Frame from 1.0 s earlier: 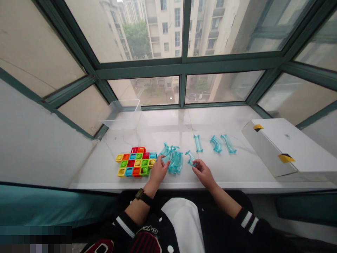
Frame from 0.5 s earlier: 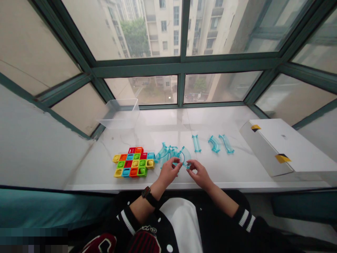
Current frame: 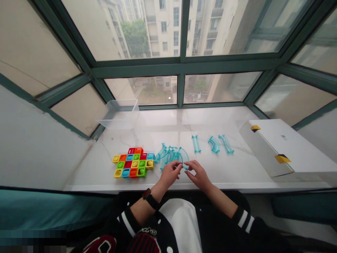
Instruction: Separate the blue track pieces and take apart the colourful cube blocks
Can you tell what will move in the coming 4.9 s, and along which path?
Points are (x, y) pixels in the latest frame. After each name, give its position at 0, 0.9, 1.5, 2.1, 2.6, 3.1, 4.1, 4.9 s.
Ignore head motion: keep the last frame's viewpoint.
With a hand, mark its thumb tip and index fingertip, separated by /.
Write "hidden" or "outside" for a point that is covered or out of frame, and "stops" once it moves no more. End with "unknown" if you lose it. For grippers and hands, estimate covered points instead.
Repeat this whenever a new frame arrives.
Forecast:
curved blue track piece: (185, 155) (209, 145) (216, 142) (215, 142) (215, 142) (215, 142) (215, 143) (211, 142)
left hand: (182, 165)/(183, 166) (209, 157)/(208, 153) (219, 156)/(218, 146) (218, 155)/(216, 146) (216, 156)/(215, 147) (216, 156)/(215, 147) (187, 159)/(186, 151) (170, 167)/(168, 160)
right hand: (187, 171)/(184, 164) (214, 159)/(210, 157) (222, 149)/(219, 147) (220, 149)/(217, 146) (219, 149)/(216, 147) (219, 150)/(216, 147) (215, 153)/(217, 152) (211, 150)/(213, 151)

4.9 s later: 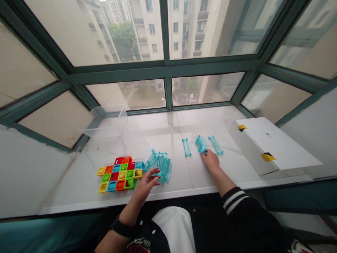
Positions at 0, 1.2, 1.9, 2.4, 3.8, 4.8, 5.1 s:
left hand: (158, 176)/(157, 169) (155, 177)/(155, 170) (154, 178)/(154, 171) (153, 179)/(151, 172) (160, 173)/(162, 173) (166, 175)/(170, 171) (163, 172)/(165, 167)
right hand: (202, 153)/(204, 153) (215, 153)/(221, 148) (214, 155)/(222, 150) (207, 165)/(208, 161) (200, 166)/(198, 165) (179, 178)/(176, 171) (179, 178)/(176, 171)

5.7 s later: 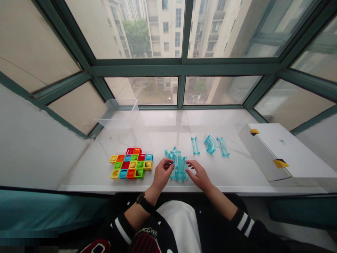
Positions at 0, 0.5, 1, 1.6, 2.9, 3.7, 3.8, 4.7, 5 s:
curved blue track piece: (177, 159) (179, 160) (178, 162) (181, 160) (211, 143) stops
left hand: (174, 164)/(173, 163) (177, 166)/(174, 163) (174, 164)/(170, 155) (176, 160)/(172, 153) (216, 157)/(212, 145) (214, 156)/(210, 144) stops
right hand: (187, 170)/(185, 162) (185, 171)/(182, 168) (187, 171)/(181, 168) (192, 168)/(188, 167) (218, 148)/(215, 147) (216, 149)/(214, 147) (216, 149)/(213, 147) (215, 149)/(213, 146) (216, 150)/(216, 144)

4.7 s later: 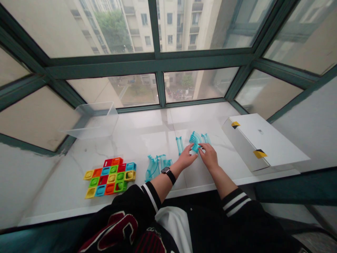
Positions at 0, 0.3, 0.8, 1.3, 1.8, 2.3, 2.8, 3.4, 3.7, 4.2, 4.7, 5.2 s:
straight blue track piece: hidden hidden (160, 171) (160, 171) (160, 171) (160, 171) (160, 171) (158, 171) (155, 171) (151, 173) (148, 171) (151, 168)
left hand: (198, 155)/(195, 143) (197, 156)/(193, 144) (151, 164)/(152, 158) (147, 184)/(148, 180) (152, 186)/(154, 182) (155, 183)/(156, 179) (160, 187)/(164, 179) (159, 188)/(161, 184) (159, 188)/(160, 185) (155, 185)/(153, 183) (142, 181)/(142, 179) (146, 180)/(146, 172)
right hand: (200, 148)/(198, 145) (200, 149)/(200, 142) (200, 165)/(200, 158) (180, 174)/(177, 168) (177, 177)/(175, 168) (176, 178)/(173, 169) (173, 183)/(170, 172) (173, 183)/(169, 173) (173, 182)/(169, 173) (173, 182)/(169, 173) (173, 182)/(170, 173) (176, 179)/(174, 169)

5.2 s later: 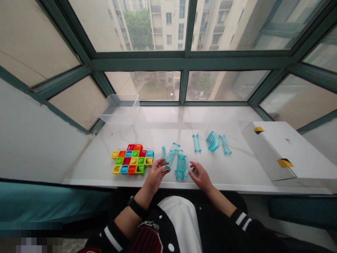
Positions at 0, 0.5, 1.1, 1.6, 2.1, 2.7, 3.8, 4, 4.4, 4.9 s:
straight blue track piece: (172, 156) (187, 154) (186, 150) (183, 147) (191, 146) (197, 142) stops
left hand: (165, 167)/(164, 160) (181, 165)/(181, 159) (188, 166)/(185, 160) (185, 160)/(184, 157) (194, 160)/(193, 156) (199, 158)/(196, 149) (201, 156)/(197, 147) stops
right hand: (190, 172)/(190, 163) (190, 165)/(187, 161) (189, 161)/(186, 158) (189, 164)/(185, 159) (196, 162)/(192, 159) (202, 152)/(199, 149) (202, 150)/(198, 147) (201, 150)/(198, 147) (201, 152)/(200, 145) (201, 153)/(201, 146)

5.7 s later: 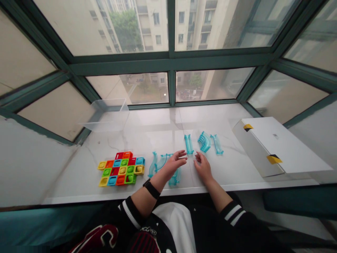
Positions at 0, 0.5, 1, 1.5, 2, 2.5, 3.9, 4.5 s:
wavy blue track piece: (153, 164) (153, 164) (153, 164) (154, 164) (156, 160) (157, 162) (168, 168) (169, 168)
left hand: (186, 160)/(185, 151) (150, 173)/(150, 175) (156, 176)/(157, 183) (155, 174)/(156, 165) (156, 167)/(159, 162) (156, 171)/(162, 169) (162, 175)/(166, 166) (168, 175)/(168, 182)
right hand: (196, 160)/(196, 152) (196, 161)/(195, 156) (195, 167)/(193, 162) (195, 166)/(192, 161) (196, 166)/(193, 160) (196, 166)/(193, 160) (178, 166)/(176, 159) (170, 172)/(171, 165)

